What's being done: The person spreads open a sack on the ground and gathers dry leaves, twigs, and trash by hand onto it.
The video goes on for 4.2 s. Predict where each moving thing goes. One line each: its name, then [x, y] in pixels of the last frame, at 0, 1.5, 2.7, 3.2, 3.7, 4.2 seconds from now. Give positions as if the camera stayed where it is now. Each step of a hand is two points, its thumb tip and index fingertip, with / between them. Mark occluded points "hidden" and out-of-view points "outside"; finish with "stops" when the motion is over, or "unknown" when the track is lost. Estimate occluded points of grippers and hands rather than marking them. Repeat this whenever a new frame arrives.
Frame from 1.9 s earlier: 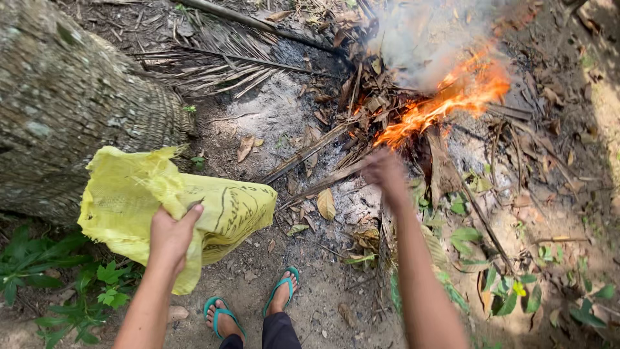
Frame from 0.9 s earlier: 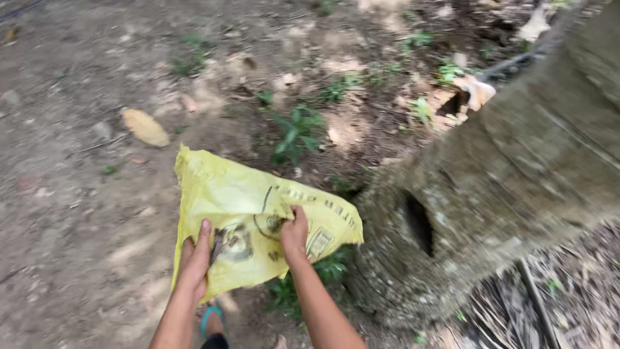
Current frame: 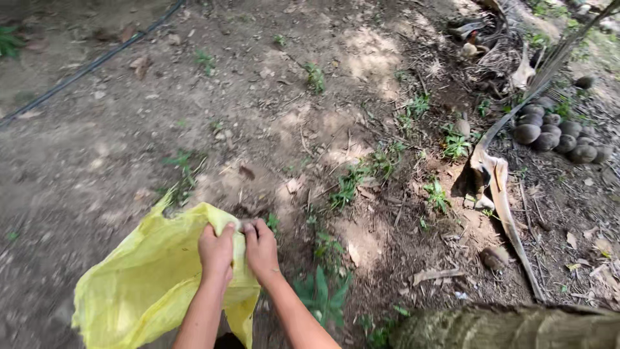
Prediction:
yellow woven sack: [165, 276] outside outside outside outside outside
left hand: [231, 226]/[229, 222] outside outside outside outside outside
right hand: [249, 226]/[248, 231] outside outside outside outside outside

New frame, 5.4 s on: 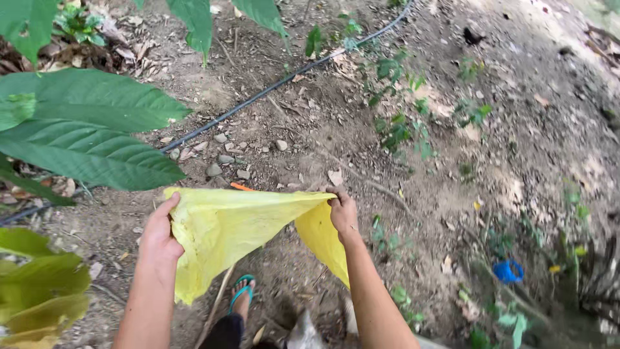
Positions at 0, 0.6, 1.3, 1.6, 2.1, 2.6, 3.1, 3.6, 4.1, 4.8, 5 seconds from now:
yellow woven sack: [247, 228] [261, 133] [282, 106] [276, 97] [285, 136] [222, 176] [134, 216] [159, 205] [160, 197] [162, 202] [162, 202]
left hand: [177, 197]/[188, 195] [208, 146]/[201, 148] [251, 131]/[241, 131] [263, 133]/[256, 136] [314, 165]/[309, 170] [256, 189]/[249, 199] [194, 170]/[183, 176] [196, 160]/[198, 163] [185, 194]/[184, 194] [194, 197]/[194, 200] [190, 175]/[191, 177]
right hand: [334, 202]/[328, 192] [316, 109]/[307, 105] [293, 66]/[285, 67] [280, 63]/[271, 66] [247, 100]/[243, 107] [152, 147]/[147, 158] [72, 148]/[58, 159] [121, 162]/[110, 169] [142, 164]/[129, 163] [143, 171]/[139, 173] [124, 161]/[122, 160]

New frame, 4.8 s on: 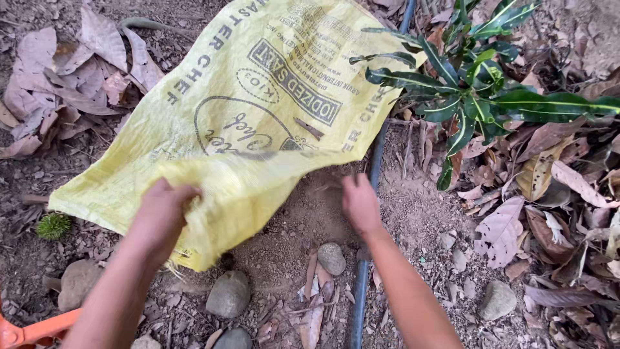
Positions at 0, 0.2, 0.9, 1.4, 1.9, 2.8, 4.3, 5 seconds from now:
yellow woven sack: [247, 131] [255, 142] [241, 123] [241, 123] [241, 123] [241, 123] [238, 168] [231, 120]
bunch of dry brown leaves: [56, 95] [56, 95] [56, 95] [104, 92] [236, 118] [212, 89] stops
large ribbed dry leaf: [105, 39] [105, 39] [105, 39] [105, 39] [105, 39] [72, 74] [238, 110] [238, 110]
narrow dry leaf pieces: [314, 305] hidden hidden hidden hidden hidden hidden [363, 235]
left hand: [195, 195]/[194, 190] [262, 246]/[260, 244] [95, 144]/[48, 82] [93, 121]/[78, 91] [225, 125]/[186, 52] [87, 131]/[94, 112] [263, 295]/[288, 247] [177, 87]/[181, 95]
right hand: [346, 187]/[347, 178] [386, 155]/[391, 153] [217, 200]/[226, 152] [231, 201]/[235, 155] [232, 202]/[242, 154] [235, 198]/[242, 165] [303, 315]/[348, 276] [351, 234]/[355, 244]

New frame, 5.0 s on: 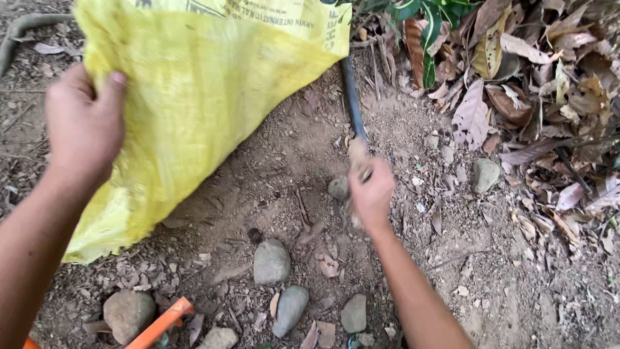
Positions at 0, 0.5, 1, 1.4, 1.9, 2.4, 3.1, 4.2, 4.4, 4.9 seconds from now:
yellow woven sack: [194, 97] [212, 98] [214, 109] [220, 98] [233, 118] stops
narrow dry leaf pieces: [359, 165] [271, 30] [271, 30] [271, 30] hidden hidden hidden hidden hidden hidden
left hand: [123, 77]/[130, 86] [164, 106]/[160, 115] [196, 104]/[197, 103] [250, 119]/[236, 118] [261, 211]/[239, 184] outside outside outside outside outside
right hand: [355, 165]/[362, 172] [328, 128]/[338, 115] [315, 262]/[309, 232] [338, 225]/[334, 218] [265, 102]/[259, 69] outside [240, 318]/[210, 310] outside outside outside

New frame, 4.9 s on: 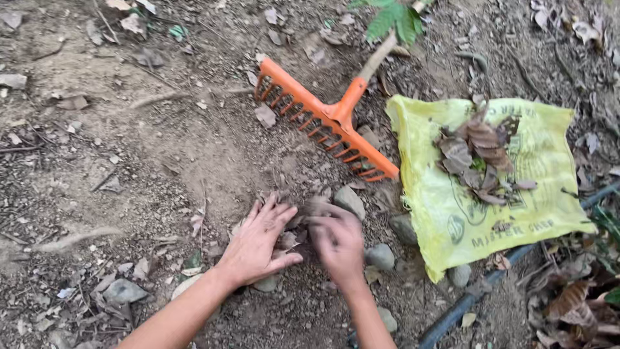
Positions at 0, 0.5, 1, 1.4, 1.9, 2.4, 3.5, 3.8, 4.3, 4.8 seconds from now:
yellow woven sack: [484, 179] [484, 179] [484, 179] [484, 179] [484, 179] [484, 179] [528, 203] [517, 222] stops
handful of pale dry leaves: [286, 238] [297, 245] [266, 232] [416, 208] [453, 202] [489, 196] stops
teal plastic scrap: [384, 336] [384, 336] [384, 336] [384, 336] [384, 336] [384, 336] [384, 336] [407, 309] [411, 293] [490, 320]
left hand: [295, 243]/[283, 201] [295, 209]/[290, 183] [257, 217]/[257, 196] [337, 237]/[336, 227] [352, 338]/[367, 341] [356, 273]/[367, 269] [479, 235]/[468, 219] [381, 298]/[379, 280] [377, 281]/[372, 272] [440, 302]/[435, 294]
right hand: [319, 231]/[317, 223] [304, 232]/[333, 208] [290, 251]/[290, 245] [460, 225]/[465, 221] [436, 289]/[452, 271] outside [485, 271]/[497, 256] [463, 290]/[469, 287] [440, 296]/[440, 276] [471, 321]/[480, 309]

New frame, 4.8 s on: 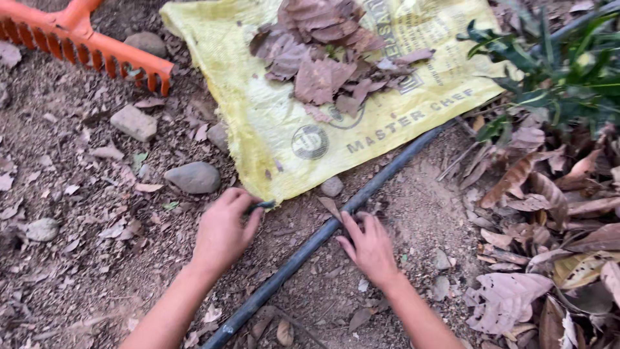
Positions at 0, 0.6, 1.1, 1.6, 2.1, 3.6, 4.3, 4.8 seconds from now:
yellow woven sack: [329, 87] [329, 87] [373, 40] [360, 51] [312, 110] hidden hidden hidden
teal plastic scrap: [262, 205] [355, 46] [355, 46] [355, 46] [355, 46] hidden hidden hidden
small bunch of twigs: [462, 162] [462, 162] [449, 166] hidden hidden hidden hidden hidden
left hand: [259, 210]/[255, 203] [302, 190]/[301, 152] [295, 45]/[280, 48] [297, 118]/[284, 124] [290, 214]/[286, 213] [477, 338]/[491, 341] outside outside
right hand: [345, 232]/[351, 214] [345, 188]/[367, 165] [448, 181]/[446, 175] [381, 130]/[381, 112] [414, 145]/[424, 126] outside outside outside

